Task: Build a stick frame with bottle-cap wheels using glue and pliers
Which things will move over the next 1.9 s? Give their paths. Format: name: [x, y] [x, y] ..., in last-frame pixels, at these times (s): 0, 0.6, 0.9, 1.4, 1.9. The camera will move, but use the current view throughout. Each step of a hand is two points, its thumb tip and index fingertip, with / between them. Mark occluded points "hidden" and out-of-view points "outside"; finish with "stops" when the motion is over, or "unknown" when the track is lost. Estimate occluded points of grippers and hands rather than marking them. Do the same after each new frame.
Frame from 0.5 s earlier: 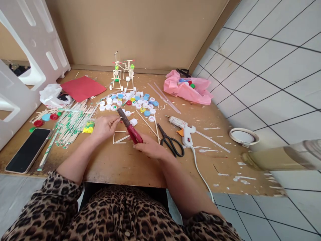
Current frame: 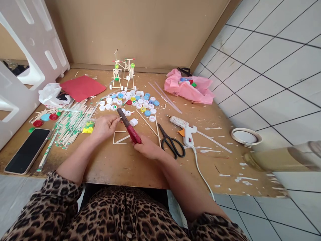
right hand: [135, 147]/[131, 141] [135, 148]/[124, 139] [135, 149]/[123, 139] [135, 146]/[126, 136] [135, 148]/[123, 135]

